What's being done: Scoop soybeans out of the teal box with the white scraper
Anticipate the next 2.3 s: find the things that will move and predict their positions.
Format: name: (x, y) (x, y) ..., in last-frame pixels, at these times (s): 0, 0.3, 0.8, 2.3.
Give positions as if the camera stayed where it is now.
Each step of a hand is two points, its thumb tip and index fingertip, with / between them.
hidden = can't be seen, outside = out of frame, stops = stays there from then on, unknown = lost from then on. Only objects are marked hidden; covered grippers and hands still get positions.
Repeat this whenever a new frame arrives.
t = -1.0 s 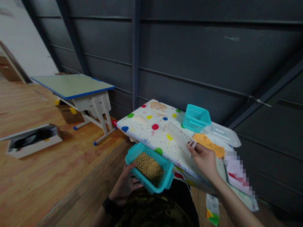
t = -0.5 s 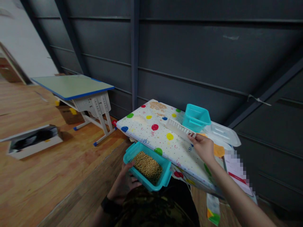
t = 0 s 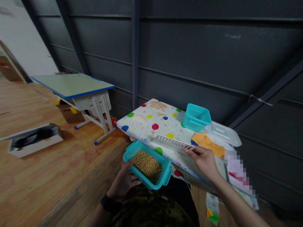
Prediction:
white slotted scraper: (172, 146) (182, 125) (175, 139) (162, 123)
right hand: (184, 147)/(185, 153) (187, 129)/(188, 134) (186, 143)/(187, 147) (169, 124)/(170, 125)

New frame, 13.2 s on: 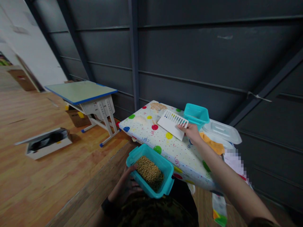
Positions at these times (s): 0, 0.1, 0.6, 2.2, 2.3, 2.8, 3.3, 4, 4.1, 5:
white slotted scraper: (173, 124) (171, 126) (176, 123) (169, 134) (169, 135) (179, 142) (180, 161) (174, 153) (176, 154) (165, 143)
right hand: (175, 126)/(177, 128) (175, 128)/(176, 130) (180, 125)/(183, 130) (177, 136)/(174, 137) (177, 137)/(174, 137) (189, 146)/(184, 146) (190, 169)/(186, 167) (183, 159)/(179, 161) (181, 160)/(179, 162) (172, 148)/(173, 156)

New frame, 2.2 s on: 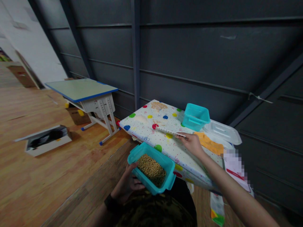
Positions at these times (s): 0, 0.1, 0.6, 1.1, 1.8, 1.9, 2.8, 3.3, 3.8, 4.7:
white slotted scraper: (169, 133) (170, 134) (180, 142) (181, 161) (175, 152) (177, 154) (166, 143) (177, 144) (174, 144) (171, 143)
right hand: (178, 136)/(174, 136) (178, 137)/(174, 137) (190, 146)/(185, 146) (191, 168)/(187, 167) (184, 158)/(180, 160) (182, 159)/(180, 162) (174, 148)/(174, 155) (182, 144)/(184, 151) (179, 145)/(181, 155) (178, 146)/(180, 154)

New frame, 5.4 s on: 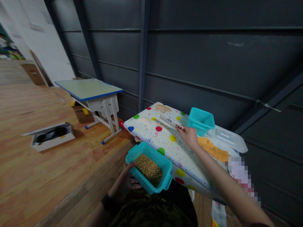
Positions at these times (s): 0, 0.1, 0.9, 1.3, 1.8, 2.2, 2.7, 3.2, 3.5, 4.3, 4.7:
white slotted scraper: (170, 123) (168, 121) (167, 123) (165, 125) (164, 128) (164, 128) (168, 131) (170, 134) (170, 137) (180, 155) (169, 151)
right hand: (176, 127)/(176, 130) (173, 126)/(172, 127) (168, 123)/(172, 130) (170, 125)/(174, 132) (169, 126)/(178, 134) (168, 127)/(177, 134) (174, 130)/(181, 138) (175, 135)/(179, 143) (177, 139)/(179, 147) (187, 158)/(194, 171) (176, 154)/(179, 166)

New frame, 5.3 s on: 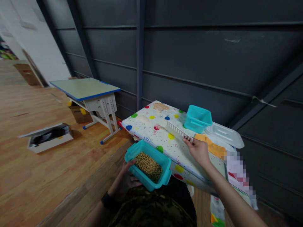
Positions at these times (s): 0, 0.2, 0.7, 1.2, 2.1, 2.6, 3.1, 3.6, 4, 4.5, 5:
white slotted scraper: (178, 133) (179, 131) (175, 129) (175, 129) (170, 130) (168, 129) stops
right hand: (184, 135)/(188, 146) (183, 134)/(188, 146) (179, 131)/(184, 142) (179, 131)/(185, 141) (176, 132)/(181, 142) (173, 130)/(180, 139) stops

